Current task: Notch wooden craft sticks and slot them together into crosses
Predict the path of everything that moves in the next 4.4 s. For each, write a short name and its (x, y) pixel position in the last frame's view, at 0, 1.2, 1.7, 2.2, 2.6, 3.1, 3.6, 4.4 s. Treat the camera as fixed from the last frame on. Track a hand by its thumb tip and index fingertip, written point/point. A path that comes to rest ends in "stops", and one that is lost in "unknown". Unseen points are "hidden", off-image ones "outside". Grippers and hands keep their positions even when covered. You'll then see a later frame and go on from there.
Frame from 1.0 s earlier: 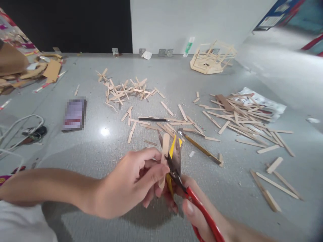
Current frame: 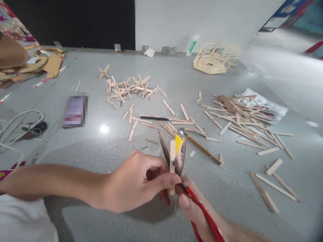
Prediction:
scissors with red and yellow handles: (178, 182) (180, 185) (177, 185) (182, 178) (183, 178) (184, 178) stops
wooden craft stick: (172, 167) (177, 174) (173, 175) (178, 167) (178, 164) (182, 164) (184, 166) (186, 168)
left hand: (181, 182)/(163, 191) (183, 165)/(179, 155) (182, 161)/(177, 150) (186, 174)/(175, 159) (175, 173)/(163, 192) (174, 174)/(164, 194) (177, 180)/(168, 198) (179, 183)/(161, 196)
right hand: (177, 198)/(160, 184) (189, 211)/(163, 202) (182, 209)/(168, 210) (183, 198)/(168, 201) (182, 191)/(172, 200) (182, 197)/(160, 178) (175, 197)/(162, 164) (178, 198)/(161, 169)

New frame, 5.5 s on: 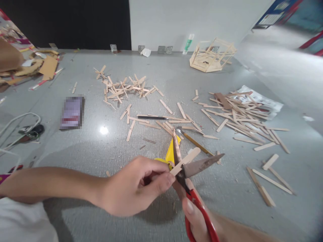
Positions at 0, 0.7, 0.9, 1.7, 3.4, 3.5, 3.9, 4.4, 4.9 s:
scissors with red and yellow handles: (181, 176) (180, 175) (180, 173) (179, 173) (181, 177) (181, 177) (179, 175) (175, 174) (177, 181)
wooden craft stick: (181, 165) (179, 163) (179, 162) (178, 159) (180, 164) (180, 164) (178, 163) (169, 141) (166, 138)
left hand: (182, 184)/(156, 192) (180, 185)/(161, 194) (179, 184)/(155, 189) (179, 174)/(163, 189) (175, 176)/(165, 199) (173, 176)/(162, 199) (167, 177)/(158, 193) (154, 159)/(138, 179) (154, 156)/(134, 174)
right hand: (166, 220)/(153, 167) (174, 192)/(151, 175) (177, 197)/(155, 179) (179, 189)/(157, 184) (180, 189)/(158, 192) (180, 188)/(157, 191) (174, 190)/(155, 185) (172, 185)/(161, 193) (167, 197)/(172, 208)

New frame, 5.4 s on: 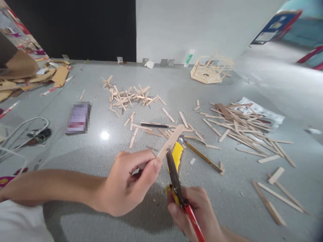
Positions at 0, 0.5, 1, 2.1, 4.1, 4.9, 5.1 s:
scissors with red and yellow handles: (177, 188) (162, 175) hidden (166, 181) stops
wooden craft stick: (169, 145) (167, 141) (183, 164) (181, 178) (175, 152) (171, 153) (169, 156)
yellow utility knife: (177, 153) (177, 153) (177, 153) (177, 153) (177, 153) (177, 153) (181, 145)
slim dark-yellow cutter: (202, 156) (202, 156) (202, 156) (202, 156) (202, 156) (206, 165) (207, 166)
left hand: (158, 162)/(143, 181) (155, 152)/(140, 173) (168, 162)/(150, 175) (174, 177)/(152, 184) (129, 119)/(125, 123) (141, 126)/(145, 129) (134, 117)/(139, 118)
right hand: (164, 203)/(178, 215) (173, 189)/(171, 187) unknown

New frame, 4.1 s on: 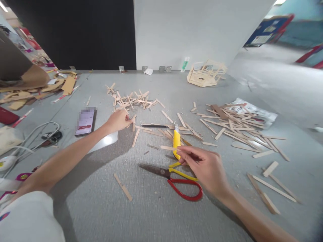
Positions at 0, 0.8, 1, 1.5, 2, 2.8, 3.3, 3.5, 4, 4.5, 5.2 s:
wooden craft stick: (174, 149) (170, 150) (169, 153) (184, 136) (179, 143) (177, 145) (172, 158) (171, 160) (177, 146) (175, 140) (166, 161)
wooden craft stick: (134, 124) hidden hidden hidden (134, 123) (136, 133) (168, 139) (168, 140) (161, 154) (167, 149) (164, 158)
yellow utility knife: (177, 142) (177, 142) (176, 140) (188, 131) stops
slim dark-yellow cutter: (188, 143) (197, 153) (199, 156) (204, 162) (200, 149) (201, 147) (203, 145) stops
left hand: (132, 121)/(128, 125) (142, 127)/(146, 130) (136, 119)/(141, 120) (135, 134)/(134, 135) (131, 127)/(136, 126) (135, 136)/(129, 137) (162, 156)/(160, 159) (164, 160)/(162, 162) (168, 156)/(168, 150) (170, 156)/(167, 156) (180, 168)/(171, 170)
right hand: (180, 152)/(175, 152) (177, 152)/(173, 152) (174, 154)/(168, 154) (191, 137)/(189, 137) (184, 143)/(181, 145) (180, 145)/(179, 146) (174, 157)/(170, 149) (180, 155)/(177, 161) (195, 142)/(194, 145) (189, 150)/(187, 149) (179, 156)/(176, 159)

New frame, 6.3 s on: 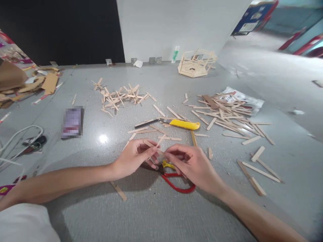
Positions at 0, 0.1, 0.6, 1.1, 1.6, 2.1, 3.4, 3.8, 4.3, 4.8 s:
wooden craft stick: (158, 151) (157, 149) (156, 151) (155, 152) (155, 153) (156, 155) (156, 154) (154, 155) (160, 157) (156, 159)
wooden craft stick: (158, 143) (157, 145) (156, 146) (156, 147) (157, 150) (159, 152) (159, 150) (161, 152) hidden hidden
wooden craft stick: (170, 138) (170, 138) (169, 139) (163, 133) (168, 141) (169, 143) (166, 146) (166, 147) (164, 150) (162, 154)
left hand: (162, 147)/(159, 148) (162, 147)/(158, 148) (159, 147)/(156, 149) (160, 149)/(156, 151) (161, 151)/(159, 153) (161, 152)/(159, 156) (157, 153)/(159, 154) (156, 155)/(159, 155) (154, 158)/(159, 159) (153, 162)/(156, 161)
right hand: (164, 154)/(164, 161) (164, 155)/(164, 161) (173, 139)/(169, 140) (176, 140)/(175, 142) (176, 138)/(174, 141) (168, 142)/(172, 138) (174, 154)/(165, 154) (173, 157)/(166, 154) unknown

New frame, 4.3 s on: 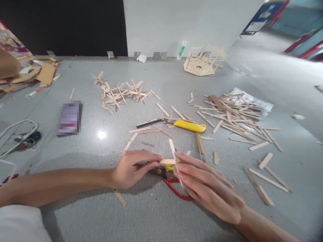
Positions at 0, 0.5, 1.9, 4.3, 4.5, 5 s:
wooden craft stick: (165, 161) (160, 163) (156, 167) hidden (161, 166) (161, 161)
wooden craft stick: (171, 156) (168, 161) (168, 162) (168, 162) (168, 159) (167, 153)

